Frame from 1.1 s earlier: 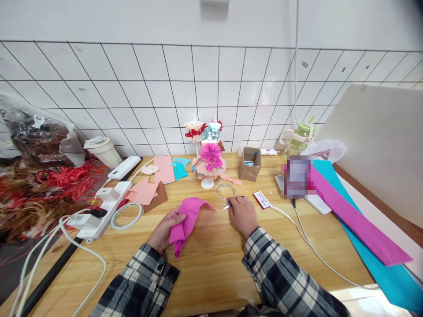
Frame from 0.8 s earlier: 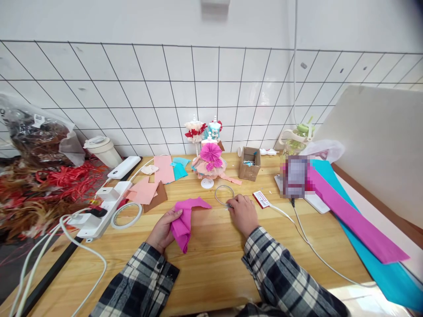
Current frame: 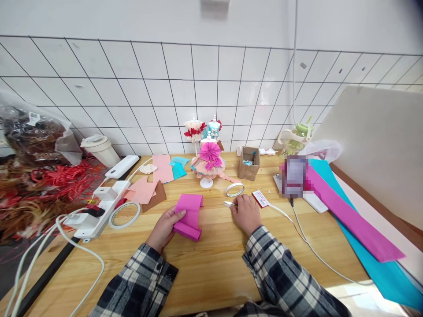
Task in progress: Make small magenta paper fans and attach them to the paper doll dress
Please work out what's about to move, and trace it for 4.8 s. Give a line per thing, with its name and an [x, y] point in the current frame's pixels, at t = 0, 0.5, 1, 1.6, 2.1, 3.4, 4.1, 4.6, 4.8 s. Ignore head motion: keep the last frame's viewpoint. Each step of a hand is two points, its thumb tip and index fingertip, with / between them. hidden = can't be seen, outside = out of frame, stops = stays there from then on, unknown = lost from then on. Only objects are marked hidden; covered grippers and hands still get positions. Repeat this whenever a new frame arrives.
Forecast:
folded magenta paper strip: [188, 217] [189, 234] [191, 233] [192, 234] [192, 234] [195, 235] stops
small black thread snips: [231, 203] [216, 217] [213, 220] stops
thin white tape roll: [235, 189] [247, 188] stops
left hand: [187, 212]/[189, 208] [197, 220]/[197, 214] [201, 223]/[196, 208] [201, 226]/[199, 215] [200, 224]/[197, 212] [203, 226]/[201, 213] stops
right hand: [233, 206]/[236, 204] [215, 218]/[215, 219] [214, 214]/[215, 224] stops

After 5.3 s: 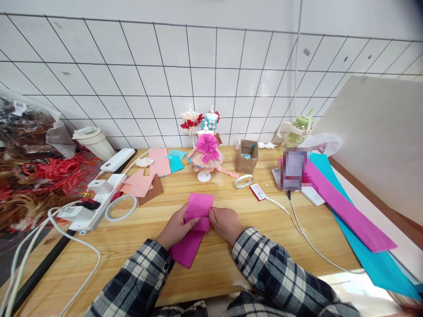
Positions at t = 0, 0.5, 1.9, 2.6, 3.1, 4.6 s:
folded magenta paper strip: [194, 228] [195, 228] [197, 220] [196, 222] [195, 222] [195, 215]
small black thread snips: [209, 217] [208, 217] [212, 199] [218, 195] [219, 194] [216, 195]
left hand: [201, 217]/[201, 205] [201, 217]/[200, 206] [202, 202]/[199, 190] [199, 201]/[194, 185] [199, 202]/[194, 186] [199, 199]/[194, 185]
right hand: [209, 211]/[212, 217] [209, 211]/[212, 217] [214, 197]/[215, 203] [220, 191]/[217, 200] [224, 190]/[219, 199] [219, 189]/[217, 198]

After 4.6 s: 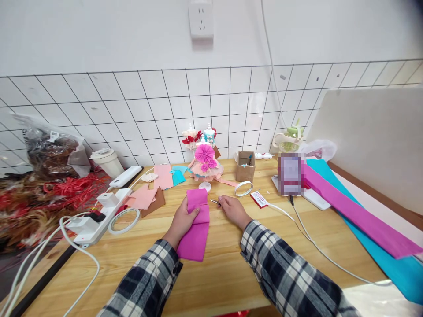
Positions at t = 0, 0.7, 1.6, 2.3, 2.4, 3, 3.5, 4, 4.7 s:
small black thread snips: [217, 203] [216, 203] [215, 211] [211, 212] stops
left hand: [199, 206]/[195, 194] [200, 207]/[195, 192] [205, 214]/[200, 195] [208, 216]/[204, 198] [207, 216]/[204, 197] [206, 212]/[201, 192] [206, 213]/[199, 191] [209, 214]/[200, 191] [205, 210]/[195, 188]
right hand: [219, 197]/[219, 207] [218, 199]/[218, 209] [216, 202]/[218, 214] [211, 205]/[214, 216] [210, 205]/[214, 217] [212, 203]/[215, 216] [214, 202]/[216, 214] [211, 205]/[214, 215] [215, 202]/[217, 213]

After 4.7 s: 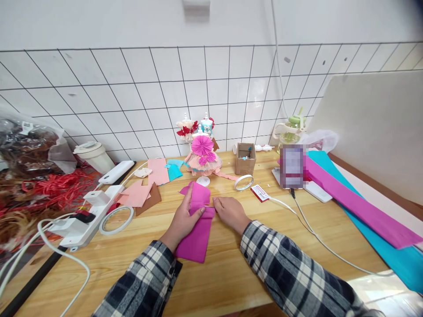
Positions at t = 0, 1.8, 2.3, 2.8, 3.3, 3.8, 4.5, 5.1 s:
folded magenta paper strip: [198, 223] [202, 225] [201, 228] [203, 228] [202, 229] [200, 235] [195, 244] [174, 214]
small magenta paper piece: hidden hidden hidden hidden hidden [202, 201] [203, 199] [211, 218]
small black thread snips: [211, 206] [210, 209] [209, 210] [209, 210] [209, 211] [219, 199] [217, 202] [221, 206]
left hand: [205, 206]/[192, 183] [209, 210]/[199, 187] stops
right hand: [215, 198]/[216, 209] [211, 200]/[214, 211] [211, 200]/[214, 212] [211, 200]/[214, 212] [210, 202]/[213, 212] [219, 191]/[216, 201] [215, 206]/[214, 207] [218, 211]/[215, 209]

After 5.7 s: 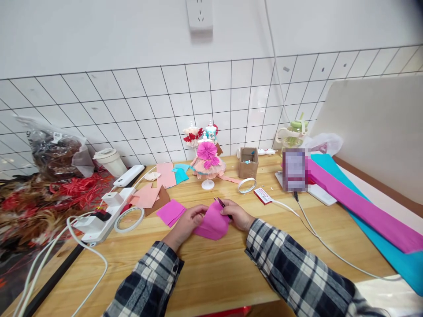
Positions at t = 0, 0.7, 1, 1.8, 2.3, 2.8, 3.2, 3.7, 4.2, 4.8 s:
small magenta paper piece: [213, 223] [212, 223] [196, 202] [193, 198] [193, 198] [192, 198] [193, 198] [189, 197] [184, 197] [199, 202]
small black thread snips: [223, 206] [227, 194] [223, 194] [213, 218] [213, 218] [213, 218] [213, 218] [214, 219] [214, 219] [220, 196]
left hand: [202, 214]/[212, 209] [213, 229]/[214, 226] [201, 208]/[201, 203] [203, 207]/[202, 209] [203, 207]/[201, 208] [203, 208]/[201, 209] [203, 207]/[201, 207] [195, 204]/[198, 208] [193, 201]/[195, 202] [208, 213]/[205, 204]
right hand: [221, 214]/[217, 210] [218, 197]/[220, 198] [219, 195]/[218, 201] [209, 207]/[207, 218] [209, 206]/[209, 219] [209, 207]/[209, 218] [209, 207]/[210, 218] [209, 207]/[209, 220] [208, 208]/[209, 220] [217, 195]/[214, 201]

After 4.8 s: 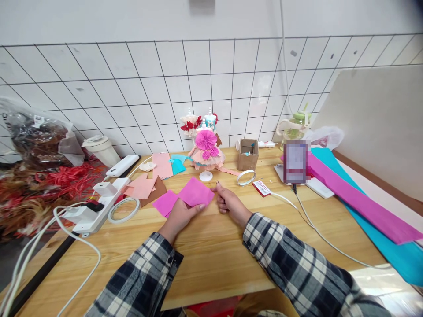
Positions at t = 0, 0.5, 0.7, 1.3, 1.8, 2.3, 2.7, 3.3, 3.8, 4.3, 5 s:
small magenta paper piece: [197, 194] [199, 195] [193, 192] [189, 190] [192, 191] [194, 192] stops
small black thread snips: [219, 188] [219, 193] [217, 196] [212, 204] [212, 206] [212, 205] [211, 204] stops
left hand: [206, 204]/[203, 195] [205, 201]/[203, 196] [200, 196]/[198, 193] [196, 196]/[192, 190] [200, 199]/[199, 196] [205, 202]/[201, 200] [205, 201]/[202, 199] [203, 200]/[199, 201] [204, 201]/[201, 201] [206, 202]/[203, 202] [200, 199]/[197, 197]
right hand: [216, 187]/[212, 193] [208, 199]/[210, 198] [215, 189]/[212, 197] [210, 193]/[207, 207] [209, 195]/[208, 209] [208, 196]/[208, 208] stops

